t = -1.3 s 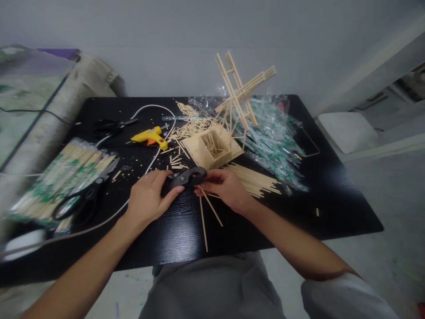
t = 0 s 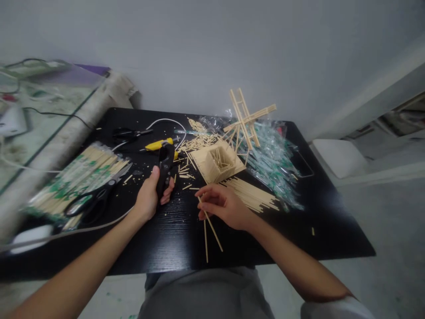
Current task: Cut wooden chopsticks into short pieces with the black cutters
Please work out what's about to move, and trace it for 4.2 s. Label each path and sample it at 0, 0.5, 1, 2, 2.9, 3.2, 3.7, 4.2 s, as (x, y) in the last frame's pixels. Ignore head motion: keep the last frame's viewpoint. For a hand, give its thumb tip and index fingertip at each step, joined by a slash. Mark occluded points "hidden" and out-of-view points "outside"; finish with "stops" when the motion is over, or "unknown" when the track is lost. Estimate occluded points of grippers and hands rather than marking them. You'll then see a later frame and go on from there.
black cutters: (164, 168) (162, 172) (162, 171) (162, 173) (172, 175) (177, 179) (196, 139) (204, 143)
wooden chopstick: (211, 224) (231, 213) (227, 210) hidden hidden hidden hidden hidden
wooden chopstick: (205, 230) (205, 230) (205, 230) (206, 208) (195, 204) (192, 198) (225, 148) (227, 149)
left hand: (158, 164)/(173, 185) (158, 164)/(172, 183) (158, 165)/(173, 183) (158, 164)/(174, 184) (187, 188)/(183, 192) (191, 191)/(187, 195) (190, 157)/(187, 143) (191, 156)/(188, 149)
right hand: (199, 207)/(198, 197) (232, 198)/(233, 194) (221, 202)/(216, 200) (216, 220)/(207, 209) (202, 210)/(195, 207) (196, 199)/(191, 201) (219, 144)/(213, 148) (226, 139)/(225, 148)

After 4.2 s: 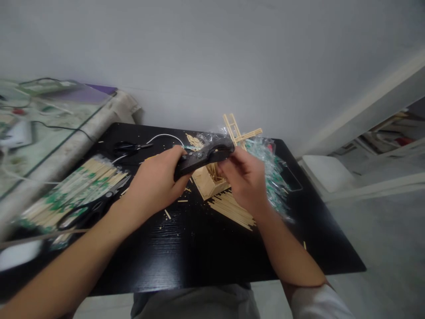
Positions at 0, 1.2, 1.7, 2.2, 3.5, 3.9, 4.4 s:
left hand: (188, 170)/(186, 164) (191, 171)/(187, 166) (191, 171)/(187, 165) (189, 171)/(185, 169) stops
right hand: (219, 157)/(218, 164) (220, 156)/(220, 169) (218, 157)/(219, 170) (217, 157)/(220, 173) (217, 158)/(214, 171) (216, 159)/(219, 170) (217, 157)/(218, 173)

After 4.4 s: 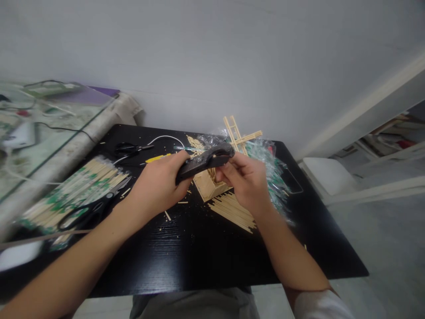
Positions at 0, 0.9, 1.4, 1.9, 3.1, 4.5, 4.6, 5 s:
black cutters: (201, 162) (201, 162) (201, 163) (202, 161) (184, 156) (201, 163) stops
wooden chopstick: (219, 168) (218, 169) (219, 168) (218, 168) (207, 163) hidden hidden hidden
left hand: (189, 173)/(186, 172) (184, 174)/(184, 174) (185, 174)/(185, 174) (183, 175)/(183, 176) (181, 165)/(171, 172) (181, 176)/(180, 173) stops
right hand: (218, 159)/(219, 174) (217, 158)/(219, 175) (219, 159)/(218, 176) (218, 157)/(218, 174) (217, 161)/(210, 159) (212, 165)/(224, 169) stops

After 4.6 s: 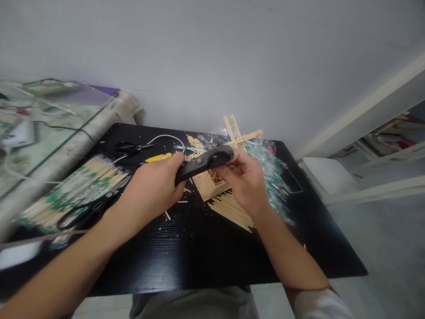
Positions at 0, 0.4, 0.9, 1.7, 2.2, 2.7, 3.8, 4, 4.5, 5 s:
black cutters: (201, 163) (201, 163) (201, 163) (202, 164) (201, 164) (189, 147) (186, 145) (176, 132) (185, 141) (201, 174)
wooden chopstick: hidden hidden hidden hidden hidden (210, 163) (223, 183) (210, 182) (204, 174) (202, 202)
wooden chopstick: hidden hidden hidden hidden hidden hidden hidden hidden (221, 209) (206, 203)
left hand: (180, 174)/(179, 173) (182, 175)/(182, 172) (184, 175)/(184, 169) (182, 175)/(183, 167) (183, 176)/(183, 171) (194, 163)/(181, 174) (199, 169)/(193, 172) (195, 164)/(190, 165) (195, 165)/(184, 169) (205, 186)/(196, 186)
right hand: (212, 164)/(224, 169) (212, 164)/(227, 169) (212, 164)/(227, 169) (211, 166)/(226, 170) (212, 167)/(224, 168) (218, 160)/(215, 154) (252, 191)/(256, 199) (227, 204)/(230, 207) (228, 211)/(223, 210) (202, 207)/(202, 204)

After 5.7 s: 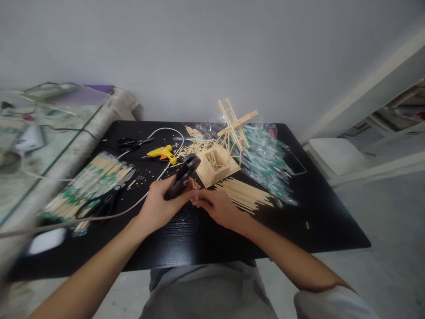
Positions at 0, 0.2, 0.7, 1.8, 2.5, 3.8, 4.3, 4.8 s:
black cutters: (181, 177) (179, 178) (181, 184) (166, 192) (175, 197) stops
left hand: (197, 191)/(191, 192) (199, 193)/(192, 193) (197, 194)/(193, 194) (155, 201)/(158, 185) (158, 204)/(167, 187) (160, 203)/(164, 192) stops

